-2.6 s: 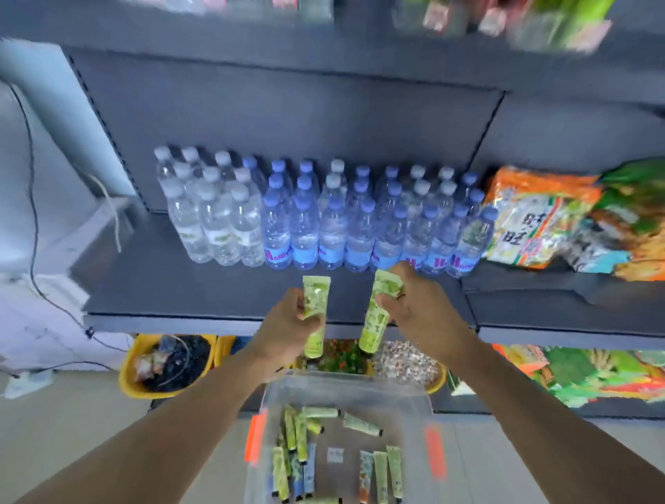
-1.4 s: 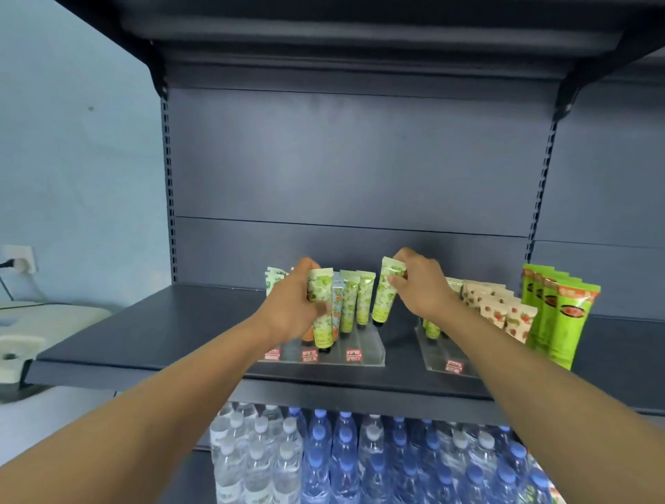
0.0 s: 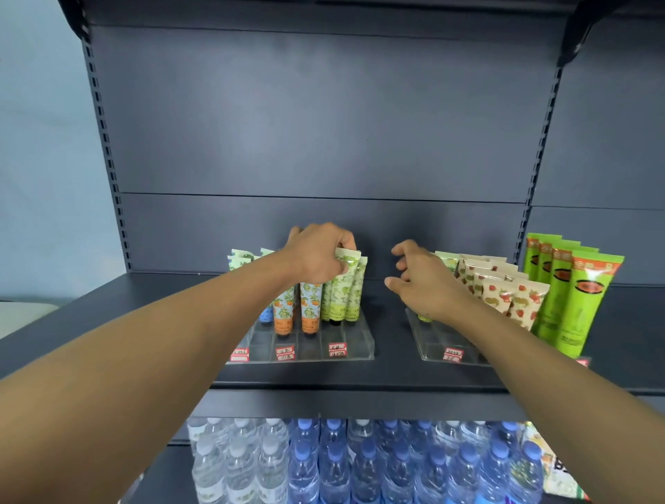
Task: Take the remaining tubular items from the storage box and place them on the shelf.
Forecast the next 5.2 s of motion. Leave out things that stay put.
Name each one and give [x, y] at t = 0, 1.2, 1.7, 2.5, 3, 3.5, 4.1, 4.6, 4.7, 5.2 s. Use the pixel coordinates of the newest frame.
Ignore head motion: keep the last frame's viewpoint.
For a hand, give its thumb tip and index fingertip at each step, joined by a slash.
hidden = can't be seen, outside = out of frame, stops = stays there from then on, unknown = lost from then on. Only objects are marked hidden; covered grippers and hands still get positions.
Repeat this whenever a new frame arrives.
green patterned cream tube: [341, 285] [332, 302] stops
blue and orange cream tube: outside outside outside outside outside outside outside outside outside [298, 459]
green patterned cream tube: outside outside outside outside outside outside outside outside outside [438, 423]
left hand: [348, 265]/[354, 258] [359, 305]/[363, 281] outside outside outside outside outside outside outside [301, 446]/[313, 407]
right hand: [385, 275]/[392, 246] [398, 326]/[398, 285] outside outside outside outside outside outside outside [420, 392]/[424, 370]

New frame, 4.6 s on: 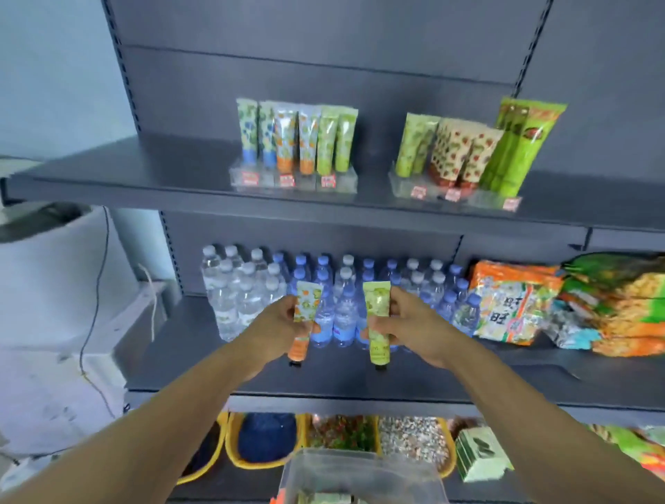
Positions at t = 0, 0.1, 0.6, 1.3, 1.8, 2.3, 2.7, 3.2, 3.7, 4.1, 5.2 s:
blue and orange cream tube: [303, 322] [296, 292] [298, 198] [252, 122] [244, 125] [276, 121] [284, 139] stops
green patterned cream tube: [378, 323] [376, 296] [394, 191] [350, 129] [346, 138] stops
left hand: [310, 329]/[317, 315] [301, 298]/[310, 284] [299, 203]/[308, 179] [255, 128]/[251, 84] [249, 131]/[244, 104] [279, 125]/[273, 93] [284, 147]/[285, 114] [278, 140]/[270, 94] [316, 253]/[317, 246] [330, 409]/[328, 405] outside/[374, 500]
right hand: [368, 322]/[366, 306] [366, 294]/[364, 275] [385, 174]/[391, 168] [356, 120]/[361, 108] [348, 135]/[359, 112] [355, 120]/[373, 91] [360, 140]/[376, 114] [365, 151]/[375, 121] [358, 266]/[358, 249] [377, 419]/[380, 409] outside

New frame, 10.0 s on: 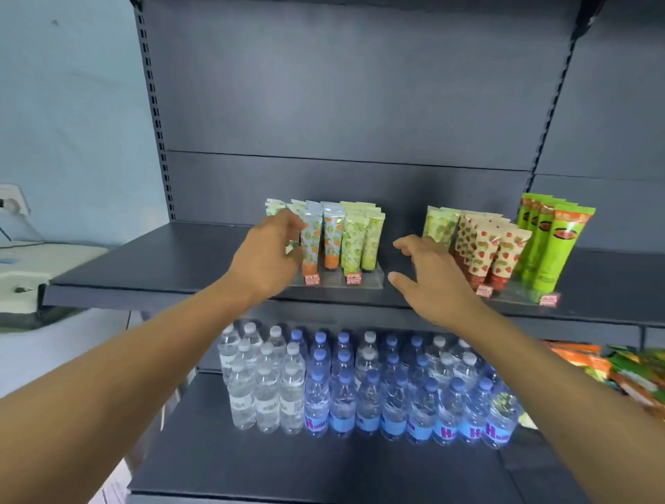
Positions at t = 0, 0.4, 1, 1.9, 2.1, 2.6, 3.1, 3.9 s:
yellow-green patterned cream tube: outside outside outside outside outside outside outside [284, 315]
yellow-green patterned cream tube: outside outside outside outside outside outside [442, 495] [398, 311]
left hand: [300, 247]/[300, 228] [342, 421]/[344, 398] outside outside outside outside [386, 495]/[376, 490] [287, 301]/[283, 296]
right hand: [389, 270]/[394, 238] [389, 420]/[385, 391] outside outside outside outside [424, 483]/[427, 472] [382, 283]/[403, 272]

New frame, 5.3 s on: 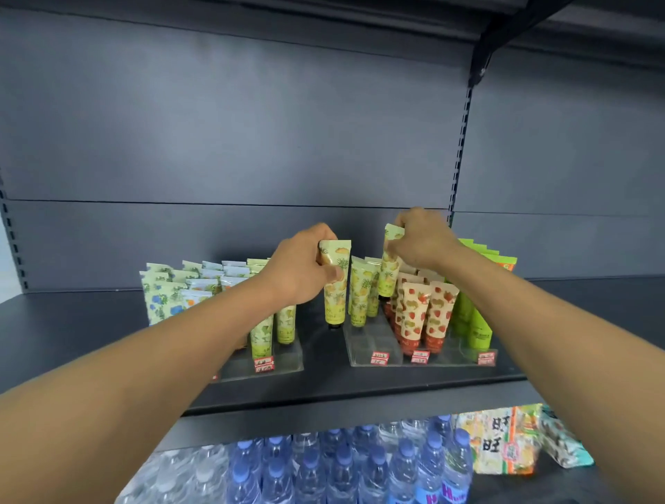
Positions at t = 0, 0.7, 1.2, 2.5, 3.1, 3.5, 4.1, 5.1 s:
yellow-green patterned cream tube: [336, 282] [334, 284] [345, 285] [360, 311] [360, 296] stops
yellow-green patterned cream tube: [391, 261] [377, 290] [378, 295] [384, 306] stops
left hand: [341, 271]/[338, 256] [340, 274]/[339, 258] [351, 275]/[353, 259] [370, 273]/[383, 253] [358, 383]/[363, 368] outside outside outside
right hand: [387, 245]/[397, 244] [378, 266]/[379, 260] [387, 262]/[380, 260] [421, 256]/[417, 237] [403, 383]/[398, 352] outside outside outside

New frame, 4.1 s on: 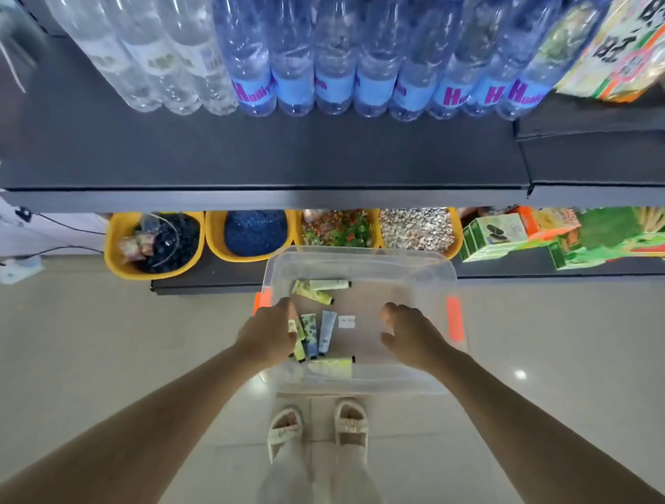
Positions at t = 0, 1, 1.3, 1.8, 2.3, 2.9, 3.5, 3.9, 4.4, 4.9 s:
yellow-green patterned cream tube: hidden [299, 345] [307, 334] [317, 264] outside hidden hidden hidden hidden hidden
yellow-green patterned cream tube: [312, 293] [310, 297] [338, 307] [384, 245] hidden hidden hidden hidden hidden hidden
left hand: [292, 331]/[291, 311] [294, 317]/[297, 318] [304, 325]/[303, 320] [318, 239]/[313, 219] unknown
right hand: [381, 330]/[383, 314] [328, 303]/[324, 294] [338, 323]/[339, 305] [363, 254]/[378, 238] unknown

